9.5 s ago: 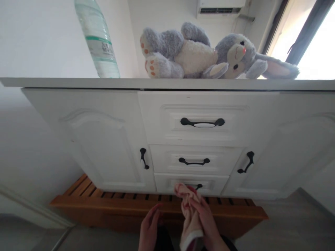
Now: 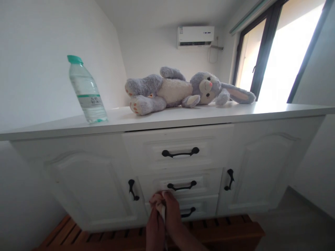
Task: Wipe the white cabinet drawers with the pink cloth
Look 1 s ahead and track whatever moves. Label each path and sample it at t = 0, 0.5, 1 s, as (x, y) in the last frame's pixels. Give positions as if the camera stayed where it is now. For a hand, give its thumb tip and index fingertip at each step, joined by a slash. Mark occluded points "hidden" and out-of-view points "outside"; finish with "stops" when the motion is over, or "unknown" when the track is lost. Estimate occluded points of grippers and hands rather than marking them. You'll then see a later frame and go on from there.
pink cloth: (160, 203) (153, 195) (210, 190)
left hand: (161, 211)/(163, 202) (151, 196)/(153, 186) (207, 186)/(211, 179)

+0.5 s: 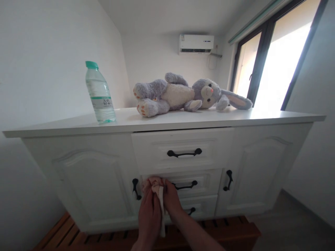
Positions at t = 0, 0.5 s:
pink cloth: (157, 192) (210, 188)
left hand: (155, 193)/(156, 184) (208, 183)/(211, 178)
right hand: (156, 186)/(157, 185) (208, 180)/(205, 176)

